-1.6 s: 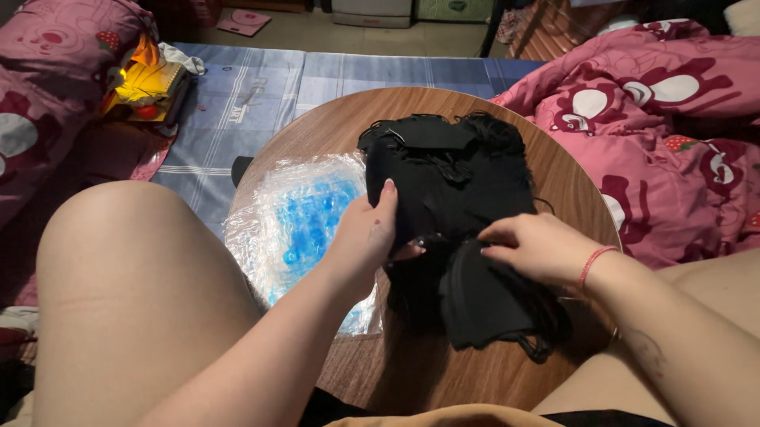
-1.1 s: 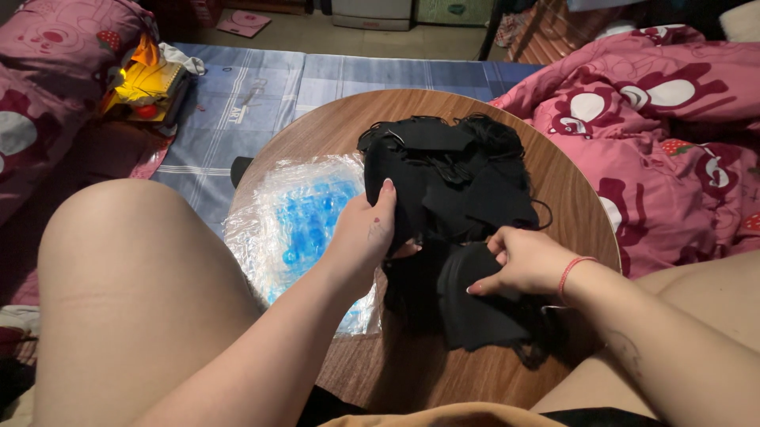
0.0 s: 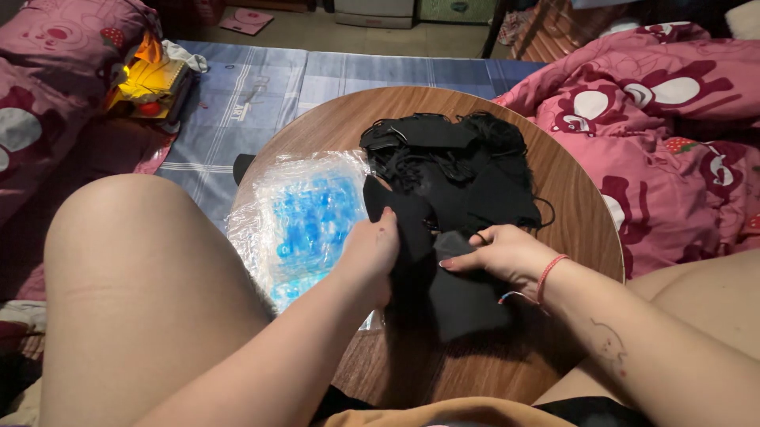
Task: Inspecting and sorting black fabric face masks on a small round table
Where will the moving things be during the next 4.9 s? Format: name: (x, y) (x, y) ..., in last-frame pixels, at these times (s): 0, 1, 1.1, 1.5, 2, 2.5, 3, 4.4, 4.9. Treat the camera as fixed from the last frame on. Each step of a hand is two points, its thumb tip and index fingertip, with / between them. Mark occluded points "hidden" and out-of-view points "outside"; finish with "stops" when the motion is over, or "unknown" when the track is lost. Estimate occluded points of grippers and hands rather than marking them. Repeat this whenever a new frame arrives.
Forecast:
stack of black face masks: (400, 225) (372, 187) (378, 187) (385, 188) (401, 201) (451, 223) (453, 223) (391, 183) (401, 196)
small pile of black face masks: (469, 294) (475, 269) stops
black face mask: hidden (488, 254) (489, 256) (493, 239) (508, 217) (461, 214) (458, 219) hidden hidden
black face mask: hidden hidden hidden hidden hidden hidden hidden (491, 237) (486, 191)
left hand: (394, 205)/(390, 231) (368, 167)/(382, 190) (378, 165)/(389, 191) (381, 169)/(392, 193) (398, 183)/(418, 202) (453, 188)/(465, 223) (459, 190)/(467, 230) (385, 162)/(406, 193) (398, 168)/(410, 198)
right hand: (444, 270)/(463, 256) (484, 263)/(492, 213) (483, 267)/(495, 220) (496, 227)/(513, 203) (525, 159)/(530, 153) (468, 170)/(464, 155) (462, 176)/(458, 161) (485, 236)/(495, 195) (510, 162)/(506, 154)

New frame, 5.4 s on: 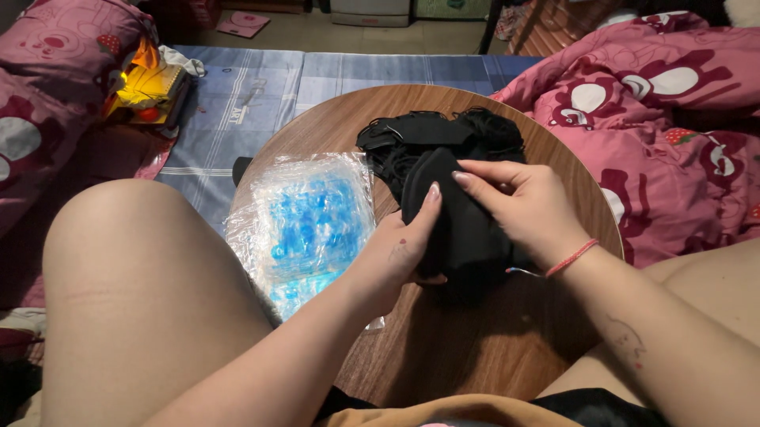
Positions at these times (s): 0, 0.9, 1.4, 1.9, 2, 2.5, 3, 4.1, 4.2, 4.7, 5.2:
stack of black face masks: (449, 222) (454, 226) (446, 227) (441, 214) (418, 202) (394, 182) (395, 186) (451, 225) (451, 225) (452, 228) (444, 231)
black face mask: hidden hidden hidden hidden hidden (494, 236) (492, 234) (456, 222) (456, 221) (454, 224) hidden
left hand: (448, 182)/(455, 225) (448, 188)/(458, 235) (453, 214)/(449, 247) (440, 192)/(440, 234) (408, 170)/(418, 210) (375, 156)/(398, 197) (379, 159)/(403, 201) (450, 183)/(456, 227) (452, 185)/(457, 229) (457, 194)/(458, 236) (451, 220)/(445, 251)
right hand: (458, 178)/(458, 161) (451, 188)/(451, 172) (430, 198)/(425, 161) (450, 210)/(445, 159) (466, 209)/(463, 174) (486, 237)/(499, 192) (487, 236)/(509, 208) (454, 186)/(453, 169) (453, 189)/(451, 171) (454, 193)/(447, 176) (430, 205)/(415, 180)

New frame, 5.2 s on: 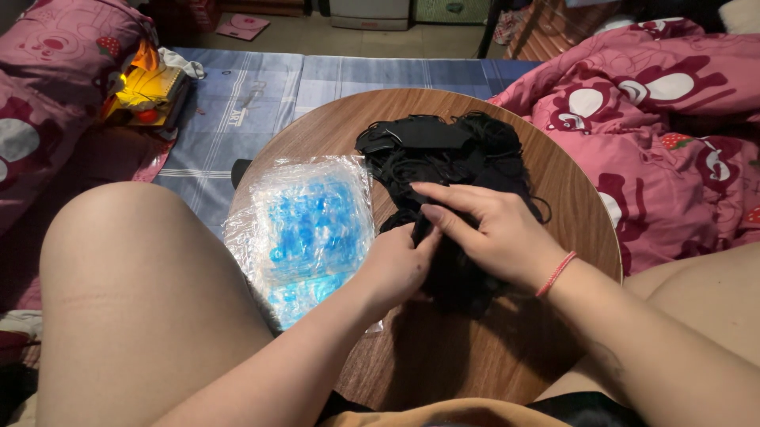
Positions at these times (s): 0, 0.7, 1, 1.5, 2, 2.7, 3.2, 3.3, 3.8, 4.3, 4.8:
stack of black face masks: (442, 235) (402, 198) (378, 186) (388, 187) (396, 198) (450, 227) (449, 232) (449, 232) (441, 216) (440, 215) (434, 217)
black face mask: hidden hidden (489, 241) (488, 242) (485, 194) (455, 223) (451, 228) (452, 228) hidden hidden hidden
left hand: (448, 224)/(442, 255) (372, 167)/(389, 217) (357, 159)/(383, 210) (371, 161)/(395, 210) (383, 163)/(397, 214) (447, 186)/(451, 233) (457, 197)/(455, 241) (453, 207)/(452, 245) (427, 233)/(429, 216) (430, 235)/(430, 221) (428, 215)/(429, 214)
right hand: (428, 209)/(413, 184) (464, 218)/(457, 194) (485, 237)/(493, 192) (482, 239)/(493, 199) (513, 160)/(503, 161) (449, 191)/(446, 171) (448, 195)/(443, 177) (449, 195)/(444, 178) (420, 199)/(431, 172) (417, 203)/(427, 179) (433, 202)/(435, 186)

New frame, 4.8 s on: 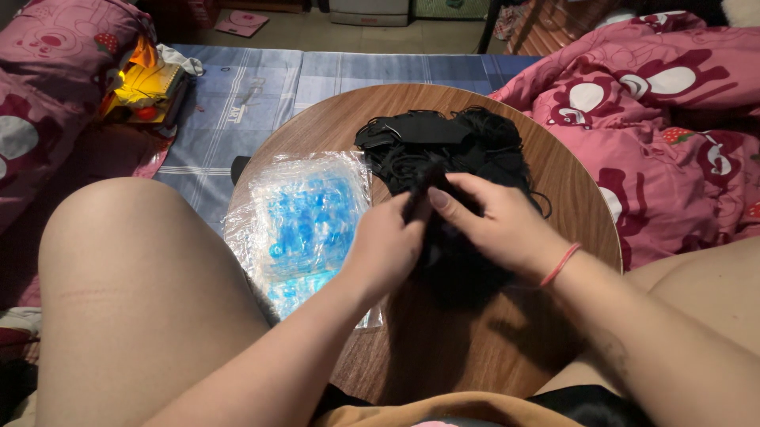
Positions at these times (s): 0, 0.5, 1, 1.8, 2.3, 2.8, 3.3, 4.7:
stack of black face masks: (432, 211) (389, 180) (395, 184) (396, 186) (401, 196) (449, 222) (451, 225) (396, 183)
black face mask: hidden (487, 236) (486, 239) (482, 239) (475, 204) (454, 220) (453, 223) hidden
left hand: (426, 210)/(427, 209) (378, 158)/(397, 199) (382, 165)/(400, 212) (384, 167)/(400, 209) (399, 161)/(417, 205) (461, 186)/(460, 226) (464, 195)/(462, 233) (379, 158)/(404, 201)
right hand: (430, 196)/(432, 180) (481, 236)/(491, 191) (479, 239)/(496, 196) (478, 242)/(491, 208) (486, 171)/(482, 155) (452, 184)/(449, 162) (452, 188)/(447, 168) (477, 215)/(479, 184)

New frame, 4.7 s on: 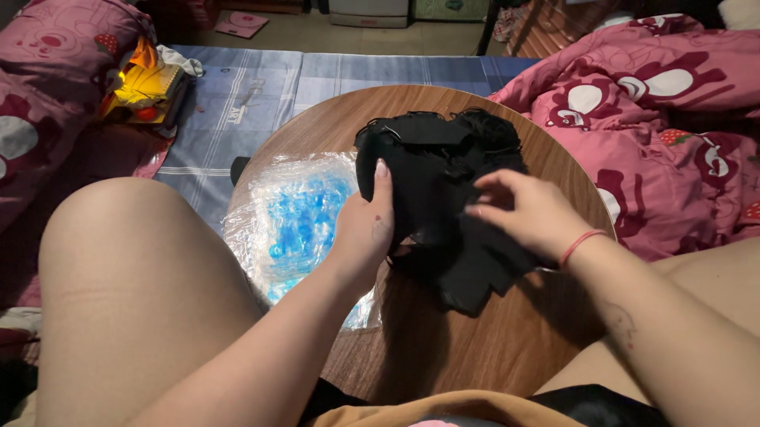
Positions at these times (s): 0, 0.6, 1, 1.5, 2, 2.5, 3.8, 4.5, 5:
stack of black face masks: (395, 184) (391, 186) (400, 198) (444, 220) (447, 223) (447, 224) (406, 185) (384, 178) (379, 178)
black face mask: (493, 249) (491, 243) (476, 198) (451, 214) (450, 220) (449, 221) hidden hidden hidden
left hand: (379, 158)/(403, 201) (381, 155)/(403, 198) (399, 160)/(414, 206) (451, 179)/(449, 223) (463, 193)/(457, 229) (461, 192)/(461, 234) (399, 167)/(411, 208) (377, 155)/(395, 200) (369, 151)/(387, 194)
right hand: (475, 215)/(478, 185) (488, 223)/(498, 202) (499, 163)/(497, 156) (452, 182)/(457, 165) (441, 184)/(445, 162) (441, 188)/(441, 163) (460, 216)/(460, 176) (464, 265)/(483, 233) (465, 252)/(478, 243)

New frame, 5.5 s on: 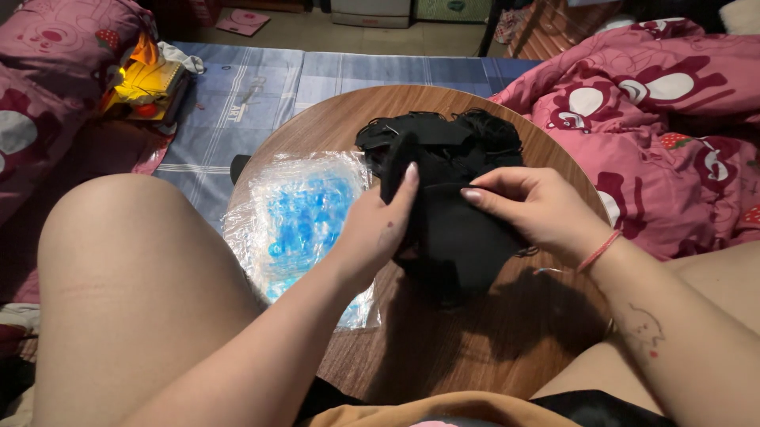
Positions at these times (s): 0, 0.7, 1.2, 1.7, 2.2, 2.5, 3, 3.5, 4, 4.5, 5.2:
stack of black face masks: (406, 184) (400, 192) (446, 222) (449, 223) (450, 226) (450, 229) (441, 206) (440, 201) stops
black face mask: (465, 231) (460, 188) (453, 215) (452, 221) (452, 224) hidden hidden hidden hidden hidden hidden
left hand: (413, 164)/(420, 209) (410, 156)/(417, 203) (462, 185)/(456, 225) (469, 192)/(462, 235) (476, 197)/(468, 240) (462, 201)/(461, 240) (443, 233)/(433, 218) (442, 216)/(433, 201) (440, 212)/(432, 203) (440, 212)/(432, 205) (437, 219)/(431, 205)
right hand: (466, 201)/(462, 192) (483, 166)/(490, 160) (465, 179)/(456, 147) (460, 186)/(452, 153) (459, 187)/(453, 162) (457, 183)/(451, 161) (424, 191)/(434, 172) (426, 189)/(433, 156) stops

